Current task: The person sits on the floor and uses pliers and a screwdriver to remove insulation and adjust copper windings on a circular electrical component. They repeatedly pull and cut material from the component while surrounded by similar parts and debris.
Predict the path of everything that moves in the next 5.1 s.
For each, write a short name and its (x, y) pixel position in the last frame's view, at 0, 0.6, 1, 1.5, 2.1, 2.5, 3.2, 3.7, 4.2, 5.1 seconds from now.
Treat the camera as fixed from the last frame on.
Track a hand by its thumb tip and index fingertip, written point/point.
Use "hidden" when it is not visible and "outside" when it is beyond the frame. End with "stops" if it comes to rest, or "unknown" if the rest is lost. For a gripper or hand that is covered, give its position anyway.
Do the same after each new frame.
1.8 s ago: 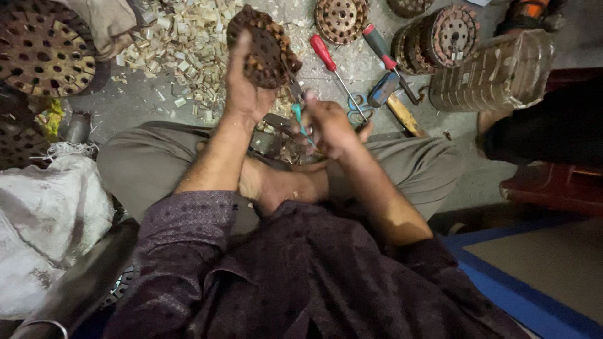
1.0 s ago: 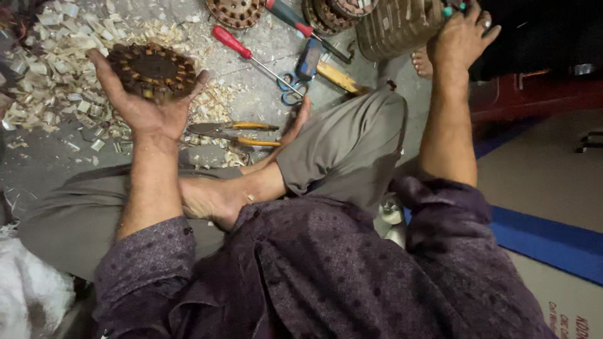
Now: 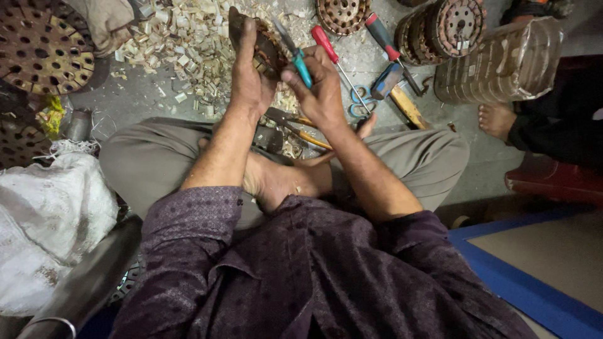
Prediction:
round motor stator with dark copper windings: (261, 45) (261, 39) (264, 39) (271, 47) (261, 47) (266, 44) (276, 55) (269, 48) (276, 39) (280, 49)
teal-handled needle-nose pliers: (297, 58) (370, 67) (412, 72) (319, 87) (305, 99) (302, 94) (350, 122) (559, 86) (538, 95) (331, 89)
left hand: (244, 30)/(261, 18) (221, 24)/(251, 12) (223, 18)/(269, 14) (242, 27)/(273, 22) (237, 31)/(262, 31) (275, 42)/(257, 16) (249, 34)/(281, 19) (238, 28)/(269, 17) (249, 22)/(264, 7) (269, 38)/(292, 30)

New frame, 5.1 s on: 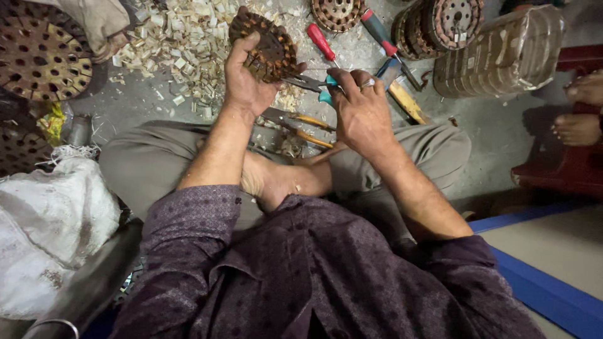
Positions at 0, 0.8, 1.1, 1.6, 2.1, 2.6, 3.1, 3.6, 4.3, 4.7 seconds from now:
round motor stator with dark copper windings: (264, 47) (247, 41) (244, 37) stops
teal-handled needle-nose pliers: (320, 87) (298, 78) stops
left hand: (252, 36)/(276, 27) (229, 28)/(243, 23) (229, 26)/(242, 19) stops
right hand: (338, 106)/(332, 86) (285, 25)/outside outside outside outside outside outside outside outside outside

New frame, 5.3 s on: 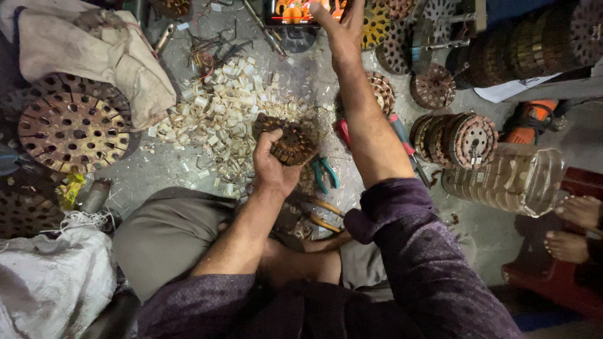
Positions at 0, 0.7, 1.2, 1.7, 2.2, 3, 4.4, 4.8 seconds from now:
round motor stator with dark copper windings: (287, 140) (286, 140) (301, 143) (301, 150) (305, 145) (296, 150) (394, 178) (380, 149)
teal-handled needle-nose pliers: (323, 170) (323, 170) (327, 177) (360, 214) (352, 212) (353, 241) (539, 311) (582, 206)
left hand: (277, 132)/(291, 124) (273, 127)/(287, 125) (289, 133)/(313, 127) (297, 149)/(314, 141) (306, 151)/(313, 143) (307, 149)/(308, 136) (388, 151)/(423, 144) (379, 125)/(387, 111)
right hand: (316, 9)/outside (336, 66)/(364, 50) (319, 182)/(330, 167) (339, 205)/(353, 201) (340, 210)/(350, 203) (328, 223)/(340, 219) (488, 244)/(463, 244) (554, 199)/(561, 194)

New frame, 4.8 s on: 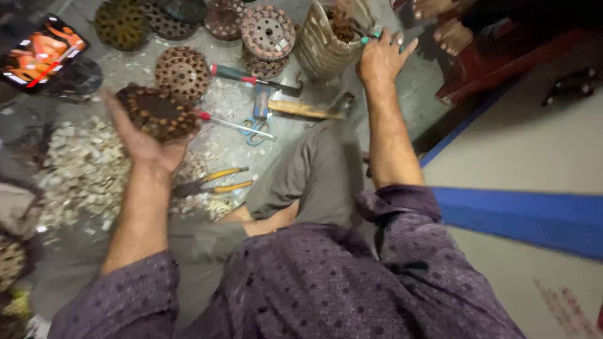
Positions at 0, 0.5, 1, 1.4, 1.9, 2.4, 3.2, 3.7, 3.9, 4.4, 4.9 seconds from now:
round motor stator with dark copper windings: (158, 113) (173, 95) (175, 117) (172, 120) (172, 121) (170, 120) (185, 123) (190, 122) (189, 122) (186, 116) (190, 120)
teal-handled needle-nose pliers: (367, 35) (323, 65) (236, 133) (237, 151) (232, 148) (232, 148) (251, 151) (391, 29) (397, 40) (410, 53) (272, 122)
left hand: (102, 100)/(150, 85) (121, 90)/(167, 69) (137, 106)/(177, 91) (150, 110)/(175, 100) (152, 117)/(145, 101) (152, 117)/(140, 102) (151, 118)/(184, 96) (148, 118)/(187, 102) (148, 115)/(188, 100) (148, 113)/(182, 94) (158, 113)/(193, 104)
right hand: (374, 45)/(377, 36) (318, 76)/(320, 68) (246, 145)/(240, 131) (236, 162)/(250, 157) (229, 161)/(244, 156) (225, 160)/(242, 157) (264, 131)/(264, 164) (384, 39)/(392, 29) (395, 51)/(401, 43) (414, 70)/(418, 61) (293, 126)/(284, 117)

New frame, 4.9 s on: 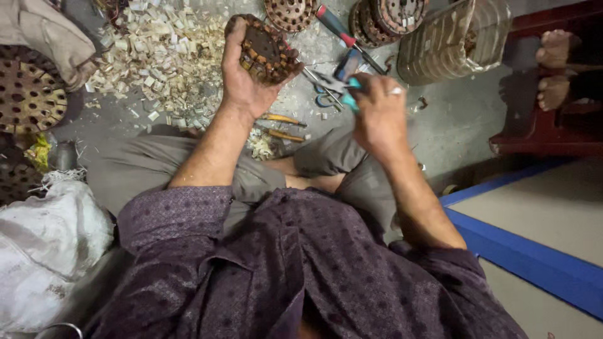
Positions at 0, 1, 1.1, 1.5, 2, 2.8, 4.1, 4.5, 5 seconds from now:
round motor stator with dark copper windings: (264, 50) (253, 45) (252, 44) (253, 43) (263, 45) (260, 48) (255, 48) (253, 49) (250, 46)
teal-handled needle-nose pliers: (343, 89) (302, 106) (301, 99) (303, 93) (317, 109) (486, 60) (307, 93) (298, 109) (298, 105)
left hand: (234, 26)/(273, 32) (246, 36)/(264, 29) (248, 37)/(265, 30) (256, 39)/(261, 23) (238, 34)/(278, 15) (226, 22)/(254, 18) (240, 32)/(241, 3) (231, 28)/(260, 24) (233, 33)/(253, 26)
right hand: (363, 103)/(359, 89) (296, 118)/(304, 112) (299, 115)/(307, 104) (291, 106)/(312, 104) (337, 94)/(333, 124) (480, 70)/(488, 69) (310, 109)/(319, 97) (289, 121)/(305, 121) (288, 115)/(305, 114)

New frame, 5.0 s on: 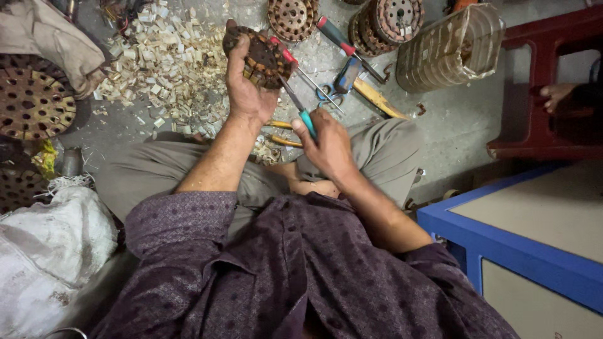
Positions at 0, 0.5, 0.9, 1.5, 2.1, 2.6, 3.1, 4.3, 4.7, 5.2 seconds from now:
round motor stator with dark copper windings: (258, 57) (266, 59) (271, 60) (258, 65) (259, 61) (257, 56) (257, 56) (268, 50) stops
teal-handled needle-nose pliers: (302, 113) (307, 107) (425, 80) (431, 90) (293, 105) (293, 113) (408, 86) (330, 90) (328, 93) (316, 101)
left hand: (242, 44)/(261, 37) (243, 46)/(249, 22) (233, 38)/(280, 43) (212, 41)/(247, 33) (211, 42)/(245, 37) (209, 33)/(269, 39) (204, 31)/(261, 33) (246, 32)/(277, 30) (250, 36)/(275, 28) (264, 46)/(254, 16)
right hand: (293, 123)/(309, 122) (322, 99)/(315, 125) (424, 76)/(409, 93) (423, 102)/(436, 88) (299, 117)/(286, 127) (309, 107)/(295, 132) (420, 88)/(408, 109) (345, 101)/(343, 88) (342, 109)/(337, 94) (322, 119)/(328, 110)

